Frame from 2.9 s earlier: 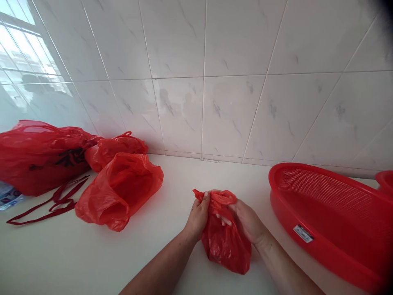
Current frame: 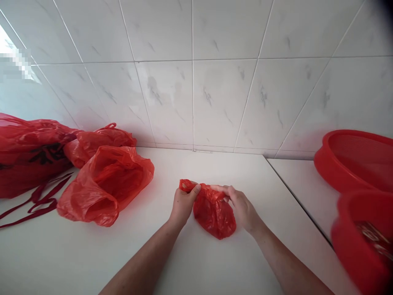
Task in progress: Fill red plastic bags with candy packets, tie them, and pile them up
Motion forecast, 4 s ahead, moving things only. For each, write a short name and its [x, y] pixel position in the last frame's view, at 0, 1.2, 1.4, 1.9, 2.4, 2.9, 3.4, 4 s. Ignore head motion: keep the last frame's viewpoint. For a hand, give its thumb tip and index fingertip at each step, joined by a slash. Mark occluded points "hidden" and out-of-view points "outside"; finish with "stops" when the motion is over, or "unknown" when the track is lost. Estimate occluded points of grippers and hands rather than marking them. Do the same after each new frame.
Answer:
small red plastic bag: [214, 212] [217, 220] [218, 223] [216, 221] [213, 222] [215, 219] [220, 217] [226, 214]
left hand: [200, 185]/[202, 190] [211, 202]/[216, 202] [208, 204]/[215, 209] [201, 209]/[208, 209] [200, 209]/[205, 210] [209, 207]/[209, 211] [208, 207]/[213, 214] [227, 235]/[223, 202]
right hand: [228, 187]/[212, 188] [217, 200]/[216, 202] [214, 202]/[218, 206] [218, 206]/[215, 202] [215, 210]/[213, 206] [220, 203]/[216, 205] [220, 196]/[221, 198] [233, 188]/[231, 188]

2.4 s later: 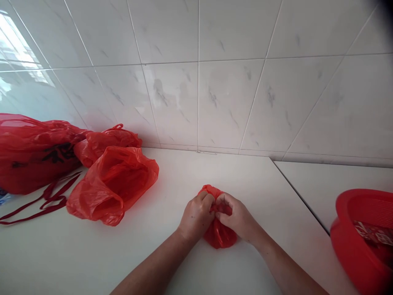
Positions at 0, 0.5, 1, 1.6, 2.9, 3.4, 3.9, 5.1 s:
small red plastic bag: [219, 225] [220, 223] [226, 221] [232, 218] hidden hidden hidden hidden
left hand: [205, 212]/[210, 212] [214, 210]/[215, 214] [214, 210]/[219, 217] [233, 240]/[229, 205] [73, 205]/[89, 182] unknown
right hand: [220, 213]/[218, 209] [226, 206]/[222, 208] [226, 198]/[227, 201] [239, 190]/[237, 191] [238, 192]/[235, 192] stops

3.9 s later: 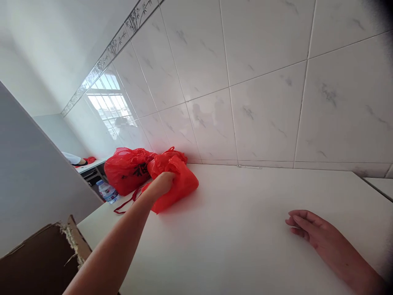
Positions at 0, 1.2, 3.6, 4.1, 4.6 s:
small red plastic bag: [175, 170] hidden hidden hidden [289, 250]

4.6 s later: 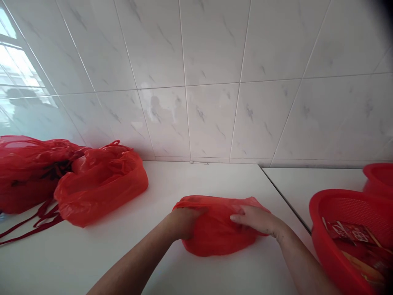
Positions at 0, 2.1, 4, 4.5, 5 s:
small red plastic bag: [218, 226] [218, 215] stops

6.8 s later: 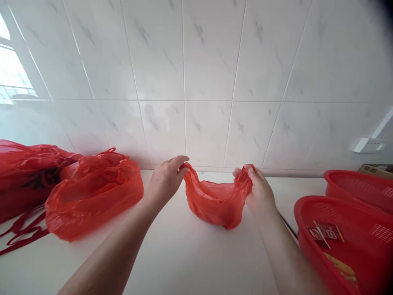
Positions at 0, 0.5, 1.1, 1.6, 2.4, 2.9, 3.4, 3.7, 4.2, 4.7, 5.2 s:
small red plastic bag: [216, 202] [219, 210] [221, 211] [217, 214] [214, 208] [214, 213] stops
left hand: [187, 168]/[189, 162] [219, 176]/[222, 163] [213, 190]/[217, 191] [205, 186]/[205, 198] [196, 200]/[196, 191] [210, 233]/[197, 190] unknown
right hand: [249, 167]/[247, 168] [218, 180]/[214, 176] [223, 173]/[215, 182] [214, 192]/[208, 186] [227, 181]/[225, 176] [226, 231]/[216, 199] [213, 210]/[211, 206] [220, 198]/[211, 196] [234, 192]/[237, 198] [222, 213]/[217, 199] [225, 198]/[222, 199]

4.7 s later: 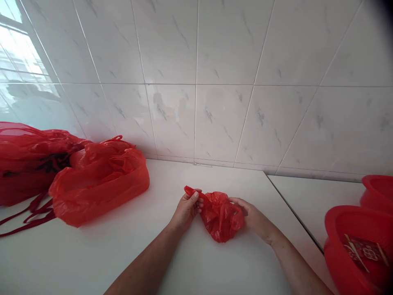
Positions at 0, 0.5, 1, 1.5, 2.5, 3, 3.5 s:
small red plastic bag: [221, 216] [222, 215] [220, 223] [226, 229] [224, 228] [224, 232] [232, 228]
left hand: [197, 192]/[201, 193] [204, 197]/[205, 202] [209, 197]/[209, 203] [221, 214]/[225, 211] [215, 213]/[220, 217] [216, 213]/[223, 218] [224, 227]/[228, 239]
right hand: [233, 215]/[227, 199] [238, 199]/[234, 199] [221, 210]/[212, 201] [226, 206]/[227, 212] [227, 218]/[225, 212] [226, 211]/[222, 211] [233, 209]/[237, 206]

